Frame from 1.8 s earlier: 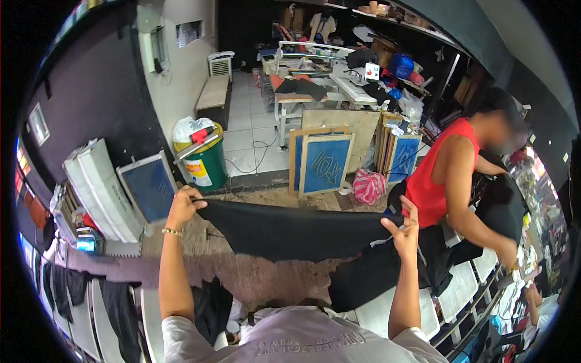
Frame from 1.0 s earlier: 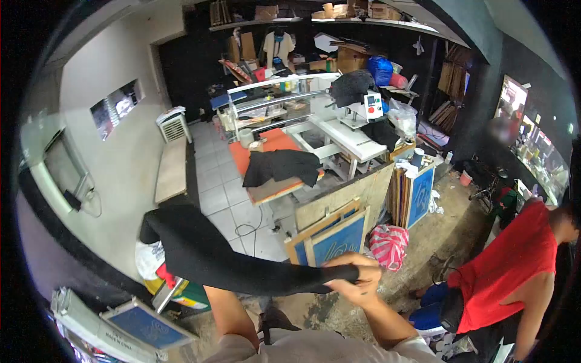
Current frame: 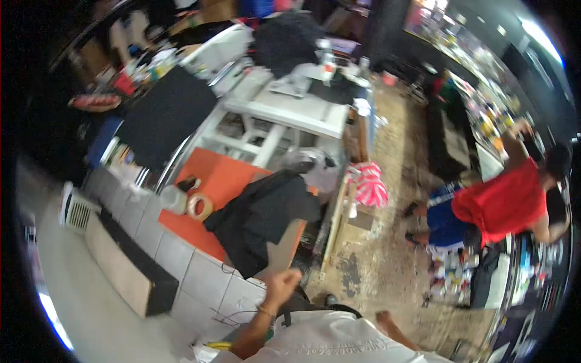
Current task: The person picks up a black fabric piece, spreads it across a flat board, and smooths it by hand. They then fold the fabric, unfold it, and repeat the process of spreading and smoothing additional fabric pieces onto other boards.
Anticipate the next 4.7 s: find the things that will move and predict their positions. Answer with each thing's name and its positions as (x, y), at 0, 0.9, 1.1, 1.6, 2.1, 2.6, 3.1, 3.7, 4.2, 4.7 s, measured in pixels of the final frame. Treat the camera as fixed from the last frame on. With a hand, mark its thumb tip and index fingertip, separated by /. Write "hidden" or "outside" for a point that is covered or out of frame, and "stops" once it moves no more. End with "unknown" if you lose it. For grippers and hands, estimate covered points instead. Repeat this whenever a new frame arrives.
left hand: (298, 275)/(297, 273) (407, 312)/(408, 309) (424, 324)/(424, 321) (484, 339)/(484, 338) (487, 338)/(485, 339) (502, 333)/(501, 334) (508, 328)/(507, 328) (509, 335)/(507, 335) outside unknown
right hand: (373, 311)/(374, 312) outside outside (460, 356)/(456, 356) (490, 347)/(487, 347) (496, 349)/(494, 349) outside unknown

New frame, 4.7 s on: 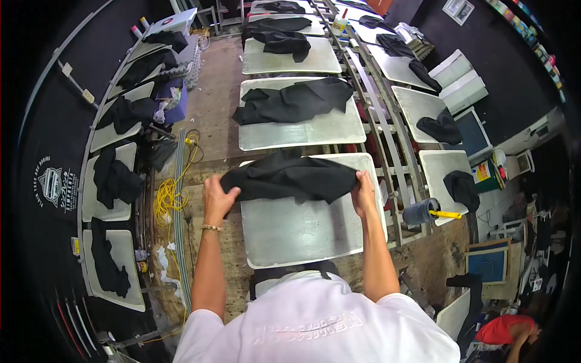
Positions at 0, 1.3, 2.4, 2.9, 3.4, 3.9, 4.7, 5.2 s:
black fabric piece: (292, 178) (346, 129) (304, 199) (321, 183) (319, 177) (307, 185) (308, 197) (356, 230)
left hand: (236, 183)/(223, 173) (203, 48)/(181, 58) (220, 210)/(225, 207) (334, 234)/(331, 229) (305, 198)/(301, 189) (284, 248)/(291, 241) (309, 276)/(311, 275) (381, 237)/(375, 220)
right hand: (356, 171)/(354, 173) (484, 76)/(486, 77) (348, 289)/(350, 283) (342, 229)/(352, 217) (356, 191)/(356, 196) (343, 236)/(341, 232) (359, 251)/(360, 249) (430, 234)/(435, 221)

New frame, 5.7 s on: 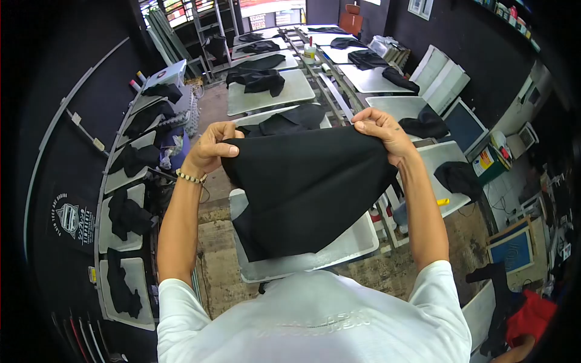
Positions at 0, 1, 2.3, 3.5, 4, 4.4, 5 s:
black fabric piece: (304, 186) (278, 183) (293, 210) (280, 206) (274, 200) (278, 193) (277, 186)
left hand: (237, 153)/(219, 143) (188, 232)/(192, 224) (236, 274)/(234, 271) (222, 265)/(222, 258) (227, 230)/(226, 226) (248, 210)/(248, 202) (261, 208)/(257, 198)
right hand: (358, 123)/(355, 119) (388, 202)/(386, 197) (336, 238)/(338, 231) (361, 220)/(370, 212) (327, 225)/(333, 212) (270, 216)/(272, 214) (285, 215)/(289, 205)

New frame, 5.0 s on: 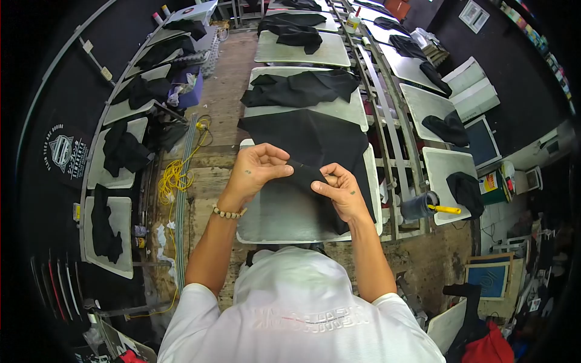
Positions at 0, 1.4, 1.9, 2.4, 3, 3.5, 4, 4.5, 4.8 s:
black fabric piece: (313, 148) (315, 170) (319, 172) (315, 171) (306, 172) (290, 196) (306, 186) (278, 136) (330, 72)
left hand: (290, 168)/(287, 155) (287, 202)/(281, 195) (289, 205)/(286, 202) (278, 207)/(275, 203) (257, 193)/(255, 179) (235, 189)/(233, 188) (263, 161)/(242, 156) (212, 153)/(205, 132) (70, 183)/(50, 131)
right hand: (314, 182)/(319, 171) (337, 238)/(338, 236) (337, 240)/(345, 242) (329, 240)/(316, 229) (279, 207)/(277, 214) (318, 156)/(299, 168) (311, 147)/(297, 151) (383, 12)/outside unknown

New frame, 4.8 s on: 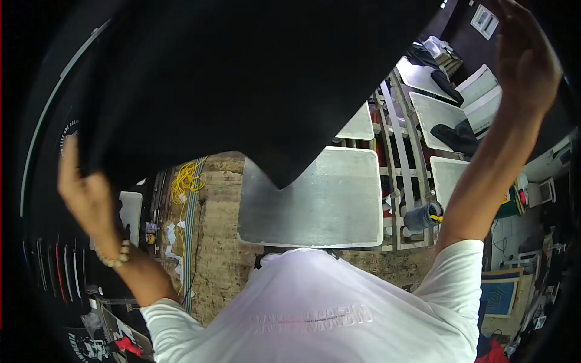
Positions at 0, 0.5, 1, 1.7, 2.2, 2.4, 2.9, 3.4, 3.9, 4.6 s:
black fabric piece: (254, 77) (306, 104) (325, 43) (314, 171) (316, 185) (313, 189) (313, 185) (310, 184) (308, 178) (305, 174)
left hand: (84, 167)/(70, 125) (191, 22)/(198, 16) (149, 74)/(167, 51) (245, 220)/(244, 216) (241, 244)/(239, 242) (239, 252)/(231, 251) (238, 254)/(236, 256) (233, 240)/(229, 233) (236, 230)/(240, 221) (260, 201)/(264, 192)

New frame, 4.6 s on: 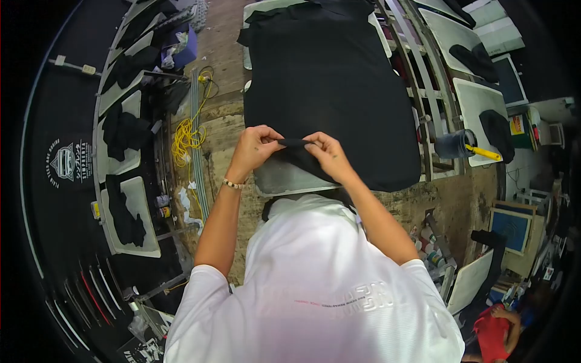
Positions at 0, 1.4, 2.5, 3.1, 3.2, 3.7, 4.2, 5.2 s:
black fabric piece: (327, 104) (362, 106) (336, 161) (335, 162) (335, 161) (335, 157) (312, 123) (306, 120)
left hand: (277, 148)/(280, 136) (303, 150)/(297, 151) (241, 229)/(236, 228) (219, 196)/(220, 189) (216, 190)/(217, 183) (230, 176)/(232, 168) (295, 179)/(300, 176) (314, 184)/(323, 180)
right hand: (307, 145)/(303, 143) (355, 190)/(355, 182) (400, 203)/(404, 201) (394, 243)/(415, 231) (394, 245)/(416, 233) (387, 248)/(410, 236) (277, 219)/(278, 209) (359, 206)/(353, 192)

